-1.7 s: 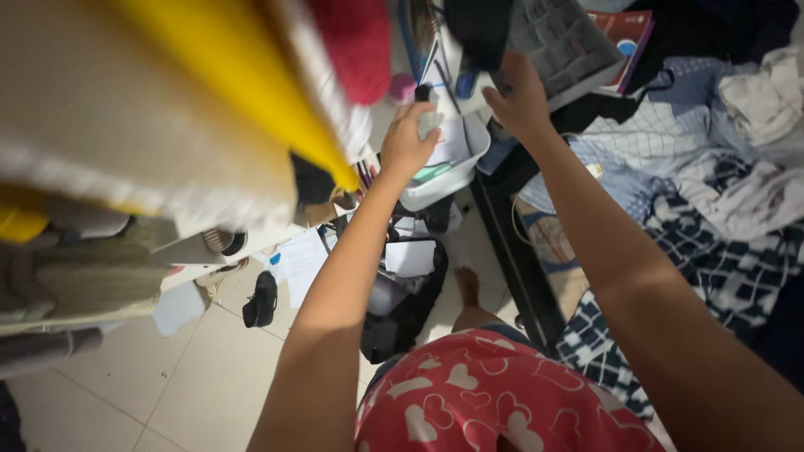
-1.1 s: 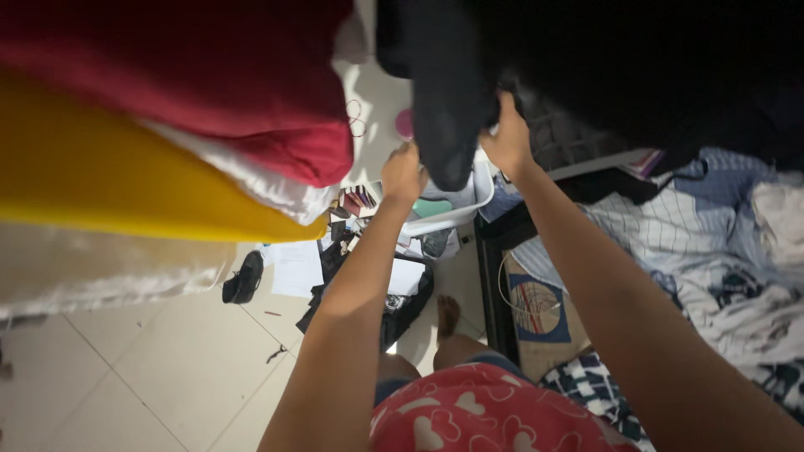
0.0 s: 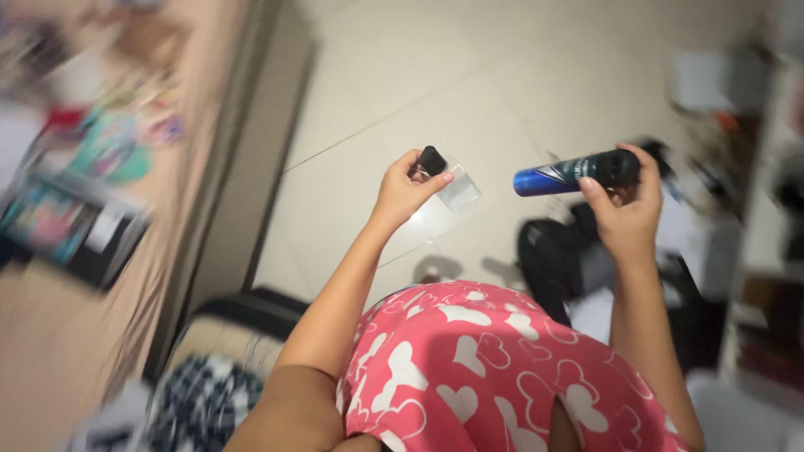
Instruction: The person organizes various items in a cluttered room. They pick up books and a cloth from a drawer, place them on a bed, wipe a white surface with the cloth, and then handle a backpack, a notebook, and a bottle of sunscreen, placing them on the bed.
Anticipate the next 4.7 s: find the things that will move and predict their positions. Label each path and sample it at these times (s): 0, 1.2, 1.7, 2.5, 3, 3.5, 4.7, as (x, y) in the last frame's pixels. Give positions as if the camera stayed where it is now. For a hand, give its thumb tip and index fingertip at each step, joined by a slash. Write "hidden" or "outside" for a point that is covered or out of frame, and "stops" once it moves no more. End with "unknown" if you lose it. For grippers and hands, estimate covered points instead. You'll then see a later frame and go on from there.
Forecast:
clear perfume bottle with black cap: (452, 182) (59, 215) outside (36, 218) (24, 215) (27, 213) hidden
blue and black deodorant can: (575, 173) outside outside outside outside outside hidden
left hand: (450, 177)/(437, 170) (56, 220)/(48, 226) outside (35, 225)/(43, 235) (4, 240)/(22, 237) (6, 234)/(19, 237) (287, 159)/(297, 159)
right hand: (584, 182)/(617, 148) (66, 131)/(34, 100) outside (28, 180)/(42, 156) (92, 149)/(98, 130) (87, 158)/(96, 139) (386, 200)/(393, 195)

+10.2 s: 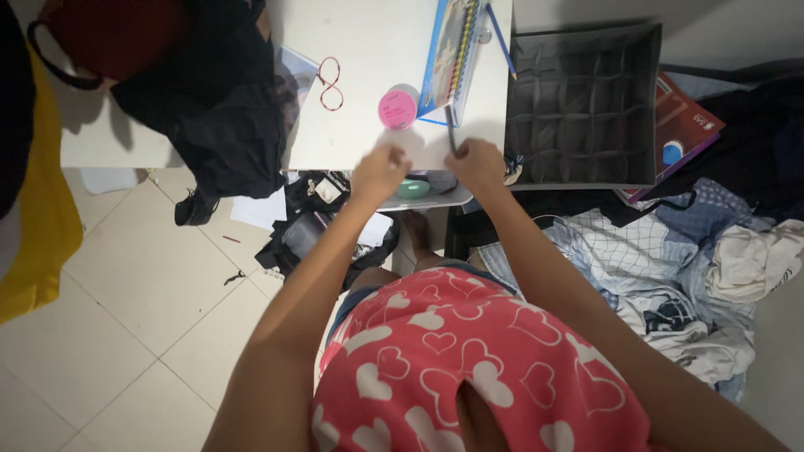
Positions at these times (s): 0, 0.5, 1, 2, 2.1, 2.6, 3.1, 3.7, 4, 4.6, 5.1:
grey pen: (451, 129) (395, 147) (316, 149) (328, 162) (321, 169) (267, 272) outside outside outside outside outside
blue pencil: (501, 40) (501, 40) (506, 26) (335, 156) (328, 161) (277, 260) outside outside outside outside outside
round jar with pink lid: (398, 108) (398, 108) (398, 108) (395, 102) (395, 102) (296, 230) outside outside outside outside outside
left hand: (407, 164)/(399, 154) (392, 145)/(407, 148) (313, 149)/(324, 138) (336, 163)/(339, 149) (327, 170)/(330, 156) (279, 271)/(269, 251) outside outside outside outside outside
right hand: (449, 158)/(460, 157) (503, 115)/(498, 117) (512, 55)/(517, 48) (385, 136)/(379, 84) (390, 130)/(379, 82) (310, 240)/(267, 215) outside outside outside outside outside

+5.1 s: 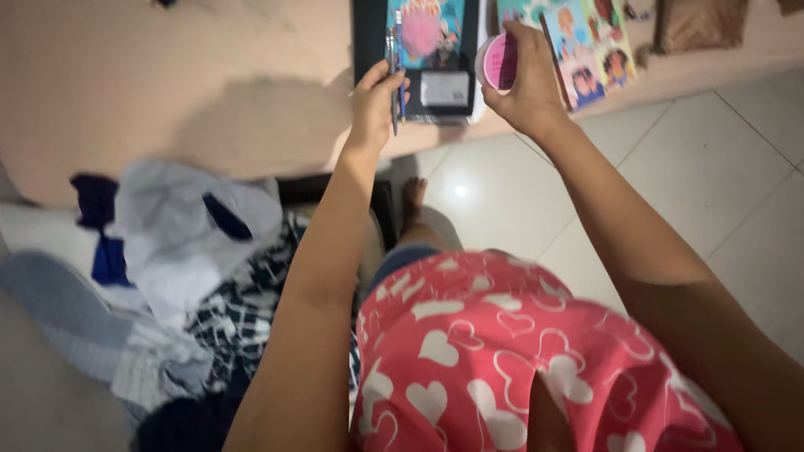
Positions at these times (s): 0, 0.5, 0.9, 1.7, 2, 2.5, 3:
grey pen: (392, 78) (401, 9) hidden hidden hidden hidden hidden
blue pencil: (401, 65) (408, 3) (426, 15) hidden hidden hidden hidden
round jar with pink lid: (500, 62) outside outside outside outside outside hidden
left hand: (401, 71)/(401, 59) (408, 16)/(404, 4) outside outside (488, 60)/(491, 56) (617, 338)/(620, 332) outside
right hand: (487, 87)/(510, 25) (449, 22)/outside (444, 27)/outside (478, 51)/outside (547, 143)/(551, 124) (647, 436)/(653, 426) outside

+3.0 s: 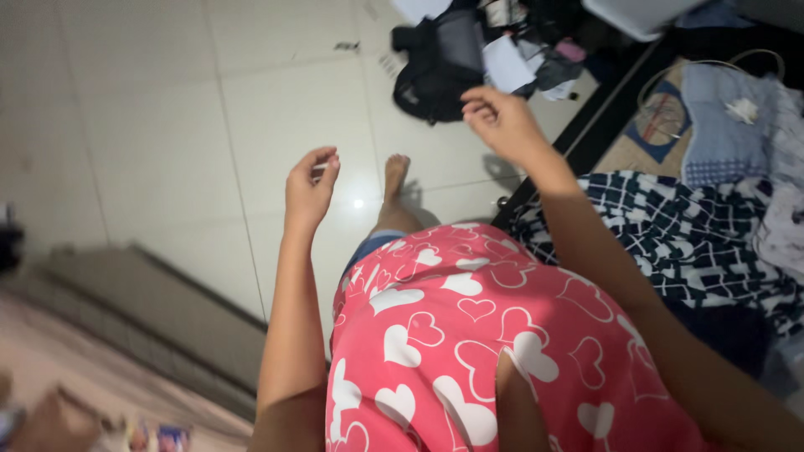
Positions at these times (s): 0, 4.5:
left hand: (335, 164)/(333, 156) outside
right hand: (468, 117)/(464, 99) outside

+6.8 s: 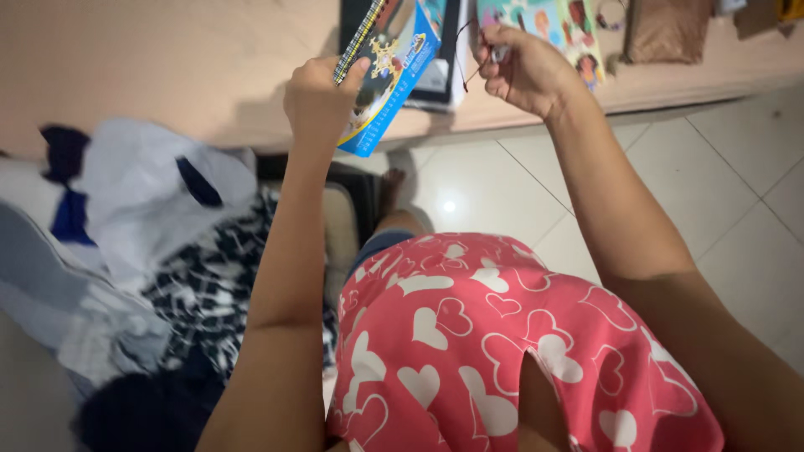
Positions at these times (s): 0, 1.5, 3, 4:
blue spiral desk calendar: (387, 69) outside hidden hidden
red string bracelet: (469, 54) (428, 31) hidden hidden
left hand: (365, 61)/(355, 76) outside outside outside
right hand: (489, 32)/(489, 41) (446, 29)/(439, 29) outside outside

